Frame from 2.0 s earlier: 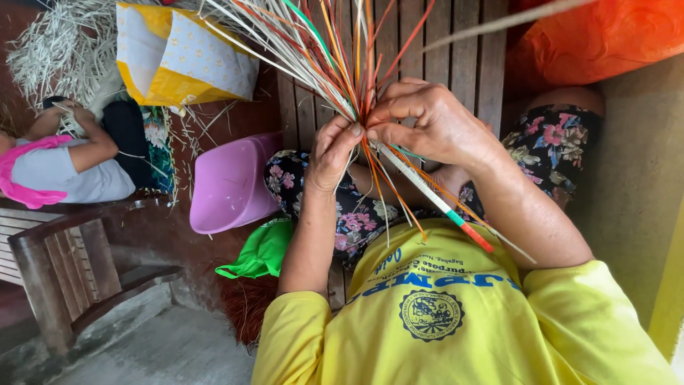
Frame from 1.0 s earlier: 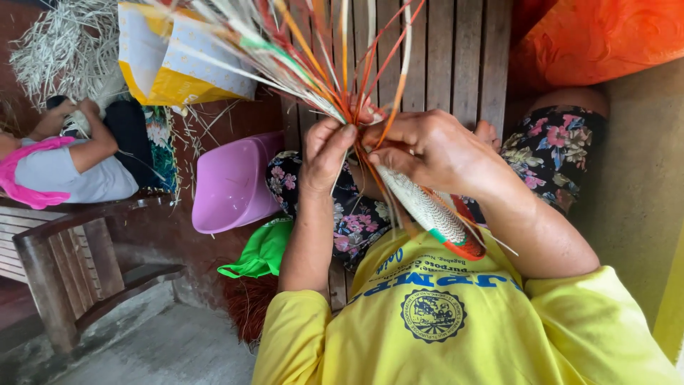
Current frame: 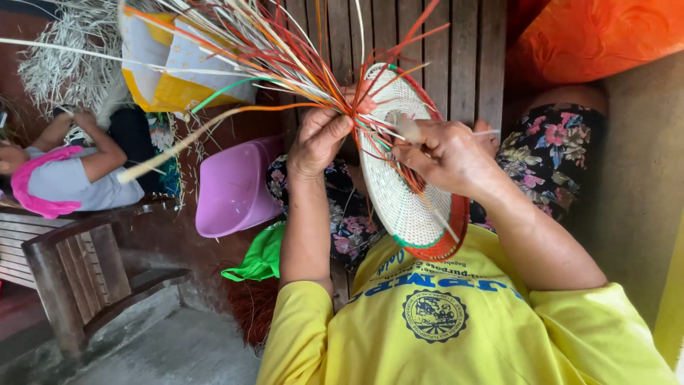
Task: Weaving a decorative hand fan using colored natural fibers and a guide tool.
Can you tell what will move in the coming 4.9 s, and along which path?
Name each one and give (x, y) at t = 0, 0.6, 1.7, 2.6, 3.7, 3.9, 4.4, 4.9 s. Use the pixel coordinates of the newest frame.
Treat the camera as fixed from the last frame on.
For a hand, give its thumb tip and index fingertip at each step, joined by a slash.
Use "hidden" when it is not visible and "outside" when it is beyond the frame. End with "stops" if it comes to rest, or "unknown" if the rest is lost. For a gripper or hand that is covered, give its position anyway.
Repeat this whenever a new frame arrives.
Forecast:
woven fan with loose colored fibers: (393, 171) (403, 165) (411, 162) (408, 164) (413, 164) (412, 171) (404, 158) (412, 161)
left hand: (349, 118)/(368, 110) (376, 119)/(378, 123) (372, 121)/(391, 109) (381, 124)/(391, 115) (367, 118)/(380, 111) (373, 115)/(394, 108) (368, 116)/(389, 114) (385, 121)/(394, 110)
right hand: (401, 154)/(403, 153) (376, 118)/(378, 111) (408, 115)/(403, 114) (413, 129)/(399, 132) (391, 111)/(389, 116) (394, 154)/(394, 158) (410, 194)/(404, 195) (365, 79)/(366, 82)

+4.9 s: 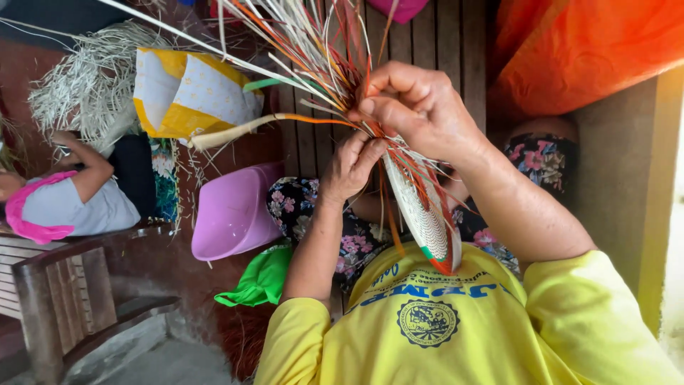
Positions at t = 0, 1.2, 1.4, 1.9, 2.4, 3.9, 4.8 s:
woven fan with loose colored fibers: (404, 176) (398, 174) (400, 173) (397, 167) (385, 173) (385, 175) (392, 177)
left hand: (380, 143)/(388, 135) (397, 133)/(394, 100) (390, 137)/(401, 140) (382, 122)/(393, 123) (376, 128)/(388, 130) (380, 133)/(392, 132) (383, 136)/(396, 139)
right hand: (364, 104)/(364, 107) (328, 106)/(344, 122) (329, 113)/(344, 124) (393, 108)/(395, 102) (359, 98)/(363, 95) (365, 111)/(359, 109) (379, 96)/(376, 98)

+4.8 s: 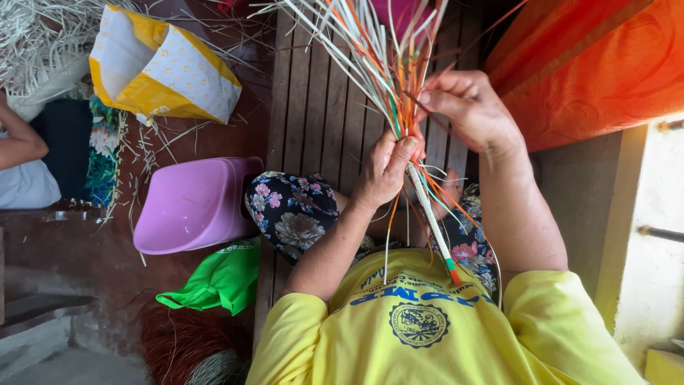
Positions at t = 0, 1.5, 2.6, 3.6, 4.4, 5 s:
woven fan with loose colored fibers: (415, 180) (424, 178) (428, 182) (423, 184) (418, 188) (426, 193)
left hand: (414, 138)/(423, 144) (409, 128)/(423, 117) (428, 138)/(444, 132) (391, 131)/(433, 128) (408, 134)/(431, 148) (403, 135)/(418, 140)
right hand: (417, 100)/(414, 102) (411, 149)/(408, 145) (424, 110)/(418, 118) (426, 113)/(423, 119) (400, 119)/(408, 123) (389, 134)/(391, 134)

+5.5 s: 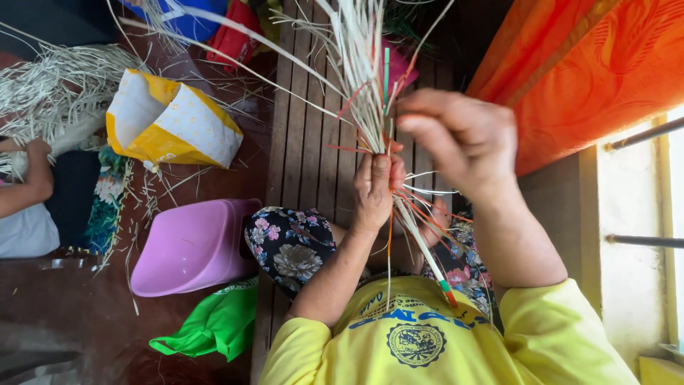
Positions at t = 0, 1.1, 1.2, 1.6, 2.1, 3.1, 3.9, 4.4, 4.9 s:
woven fan with loose colored fibers: (401, 206) (402, 211) (398, 208) (416, 230) (408, 208) (404, 212) (415, 228) (400, 212) (404, 217)
left hand: (382, 154)/(401, 149) (392, 164)/(412, 168) (384, 158)/(403, 162) (387, 160)/(402, 162) (389, 160)/(408, 157) (378, 159)/(400, 158) (373, 153)/(388, 144) (372, 165)/(398, 160) (381, 163)/(407, 157)
right hand: (399, 118)/(395, 107) (368, 118)/(366, 119) (372, 120)/(371, 120) (377, 165)/(368, 170) (411, 135)/(409, 138) (377, 133)/(388, 137) (366, 193)/(354, 181) (398, 118)/(391, 126) (370, 121)/(377, 127)

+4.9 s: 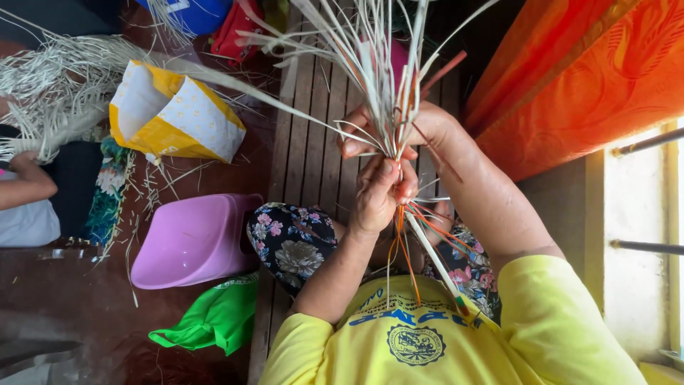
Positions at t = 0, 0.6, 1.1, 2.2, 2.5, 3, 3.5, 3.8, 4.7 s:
left hand: (388, 160)/(414, 156) (391, 152)/(407, 157) (387, 148)/(396, 143) (381, 155)/(392, 144) (379, 154)/(395, 142) (387, 155)/(404, 145) (377, 144)/(390, 128) (375, 141)/(385, 125) (407, 164)/(402, 146)
right hand: (378, 118)/(385, 125) (383, 165)/(385, 168) (404, 168)/(403, 161) (400, 174)/(401, 174) (395, 170)/(394, 172) (396, 166)/(394, 172) (385, 160)/(389, 160) (389, 152)/(395, 134) (394, 112)/(392, 108)

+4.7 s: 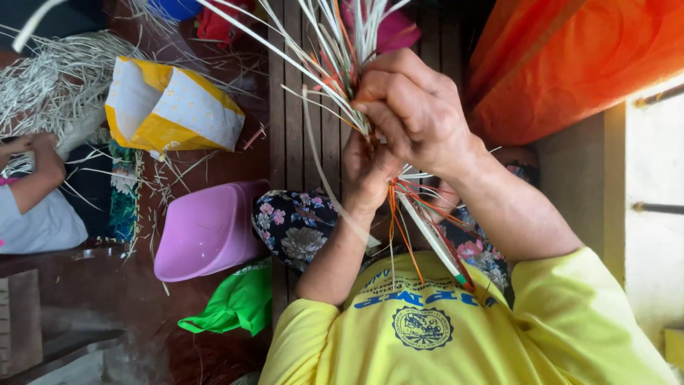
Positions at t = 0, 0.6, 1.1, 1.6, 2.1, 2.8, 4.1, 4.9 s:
woven fan with loose colored fibers: (405, 200) (382, 181) (383, 157) (375, 186) (379, 194) stops
left hand: (391, 149)/(388, 127) (333, 134)/(342, 104) (361, 141)/(358, 122) (366, 155)/(376, 145) (382, 159)/(387, 141) (378, 153)/(383, 138) (375, 154)/(378, 146) (368, 156)/(371, 147)
right hand: (363, 98)/(362, 93) (381, 204)/(392, 190) (356, 191)/(360, 183) (384, 176)/(396, 146) (379, 170)/(392, 146) (380, 164)/(375, 164) (375, 166)/(377, 155) (374, 151)/(375, 152)

